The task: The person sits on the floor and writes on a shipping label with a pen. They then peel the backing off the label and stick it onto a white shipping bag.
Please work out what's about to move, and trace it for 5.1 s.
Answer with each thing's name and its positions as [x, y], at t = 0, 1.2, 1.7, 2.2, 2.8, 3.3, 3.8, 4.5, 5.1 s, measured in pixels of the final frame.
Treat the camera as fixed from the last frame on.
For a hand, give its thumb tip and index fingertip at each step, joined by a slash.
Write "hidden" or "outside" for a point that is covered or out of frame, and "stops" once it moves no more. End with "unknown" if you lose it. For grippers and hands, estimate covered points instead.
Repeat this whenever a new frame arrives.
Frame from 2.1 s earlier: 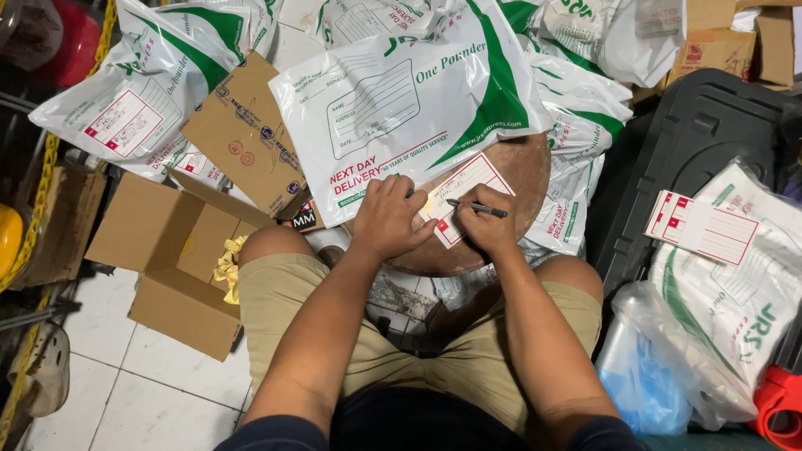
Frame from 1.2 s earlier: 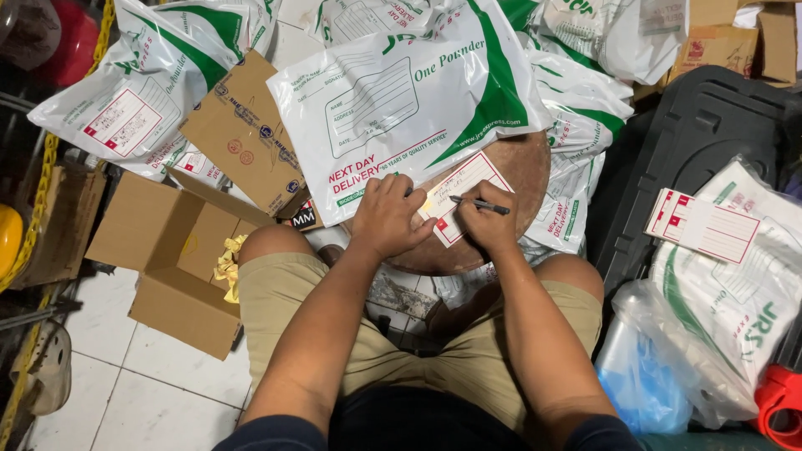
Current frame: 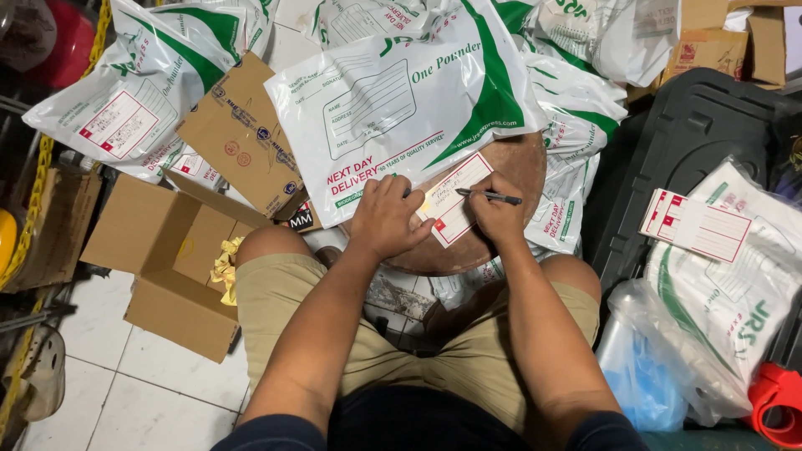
black pen: [489, 195] [490, 195] [498, 187] [495, 187] [536, 176] [546, 175] [545, 174] [544, 177] [502, 212]
left hand: [433, 220]/[414, 201] [433, 220]/[414, 202] [432, 221]/[413, 202] [433, 220]/[413, 201] [439, 225]/[418, 190] [429, 220]/[425, 179] stops
right hand: [475, 197]/[474, 192] [475, 195]/[474, 190] [485, 185]/[482, 181] [480, 187]/[479, 182] [528, 173]/[530, 167] [542, 171]/[542, 169] [541, 171]/[540, 168] [536, 173]/[536, 169] [484, 212]/[487, 202]

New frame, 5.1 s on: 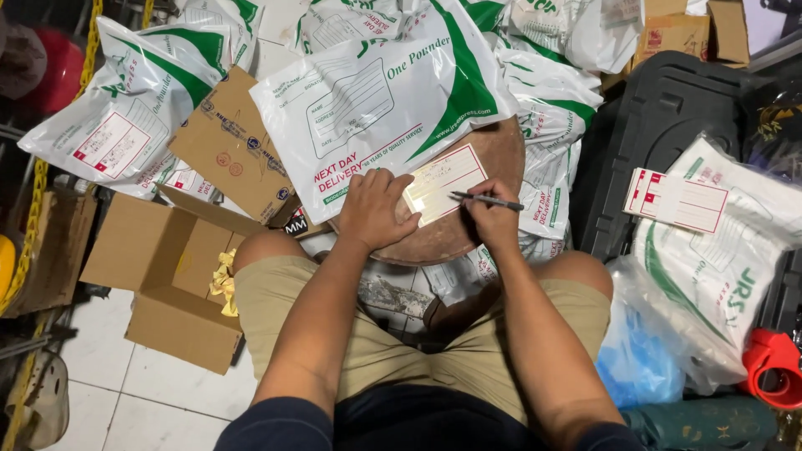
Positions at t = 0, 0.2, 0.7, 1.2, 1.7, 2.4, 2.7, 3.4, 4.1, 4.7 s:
black pen: [486, 200] [481, 202] [475, 194] [488, 187] [469, 194] [469, 196] [464, 199] stops
right hand: [469, 202]/[471, 193] [463, 205]/[463, 197] [458, 197]/[457, 188] [468, 190]/[468, 182] [456, 197]/[454, 189] [454, 196]/[452, 190] [451, 201]/[449, 193] [451, 202]/[450, 200] stops

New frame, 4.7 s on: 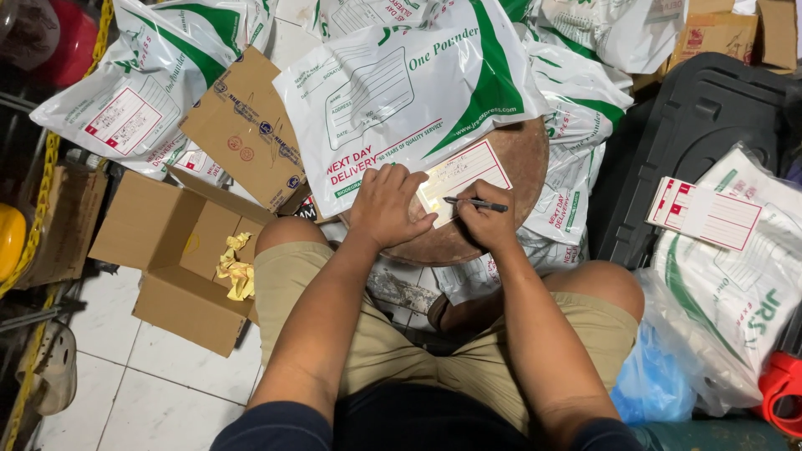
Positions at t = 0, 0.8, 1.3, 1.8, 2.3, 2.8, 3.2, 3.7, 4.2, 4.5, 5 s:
black pen: [476, 203] [477, 203] [475, 203] [476, 203] [479, 201] [483, 202] [484, 202] [490, 194] stops
right hand: [461, 204]/[459, 202] [462, 204]/[461, 203] [461, 204]/[459, 202] [463, 203]/[461, 201] [465, 202]/[464, 201] [469, 200]/[467, 198] [469, 202]/[469, 201] [477, 195]/[476, 192] stops

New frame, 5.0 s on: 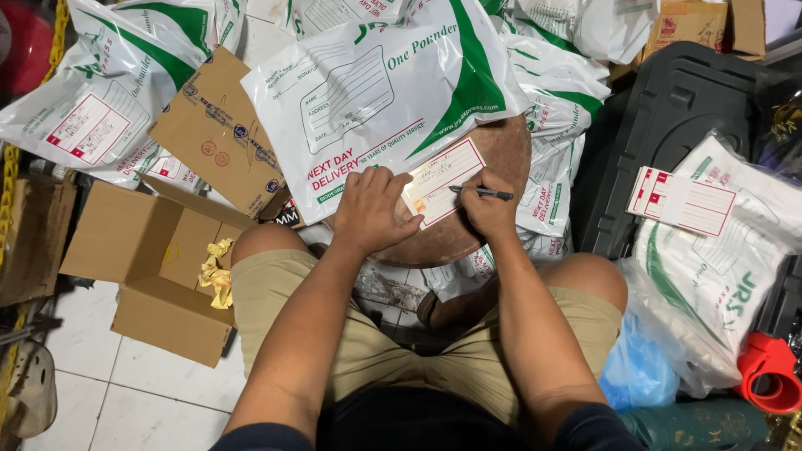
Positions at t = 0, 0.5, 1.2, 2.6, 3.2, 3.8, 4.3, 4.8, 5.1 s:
black pen: [481, 192] [484, 191] [462, 212] [466, 209] [484, 195] [481, 199] [478, 199] [477, 200] [483, 196]
right hand: [466, 191]/[465, 190] [467, 190]/[467, 189] [449, 210]/[449, 208] [452, 206]/[452, 204] [471, 194]/[469, 191] [465, 199]/[464, 196] [460, 200]/[460, 196] [460, 200]/[460, 197] [466, 194]/[465, 192]

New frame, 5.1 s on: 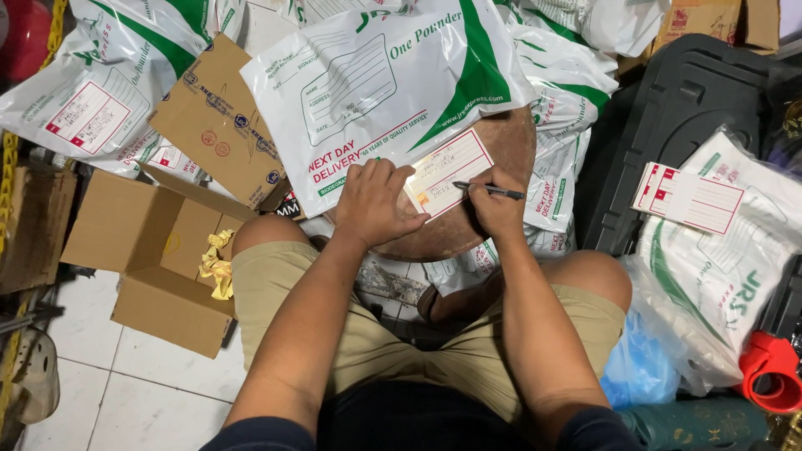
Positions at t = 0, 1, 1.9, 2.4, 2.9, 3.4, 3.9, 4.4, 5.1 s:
black pen: [489, 190] [486, 190] [495, 182] [491, 184] [493, 185] [500, 183] [499, 183] [495, 184] [506, 181]
right hand: [471, 188]/[470, 186] [472, 191]/[470, 188] [478, 183]/[476, 178] [475, 185]/[472, 181] [478, 186]/[475, 182] [485, 180]/[483, 178] [483, 182]/[481, 181] [482, 184]/[480, 182] [491, 177]/[489, 174]

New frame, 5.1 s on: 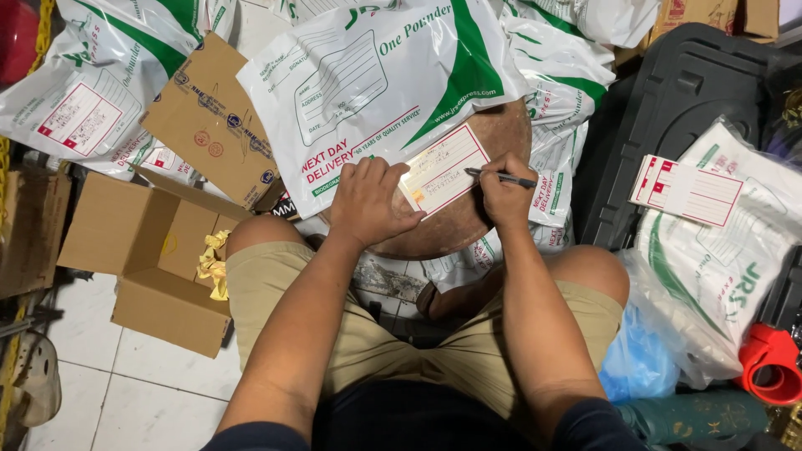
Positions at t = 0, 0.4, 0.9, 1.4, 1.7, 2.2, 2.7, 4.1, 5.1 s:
black pen: [500, 177] [495, 179] [501, 176] [480, 196] [471, 202] [471, 204] [473, 202] [469, 195] [471, 195]
right hand: [485, 173]/[483, 169] [480, 176]/[477, 172] [488, 171]/[486, 169] [464, 196]/[465, 188] [453, 203]/[452, 195] [454, 207]/[452, 200] [457, 205]/[454, 196] [451, 198]/[448, 193] [453, 197]/[449, 191]

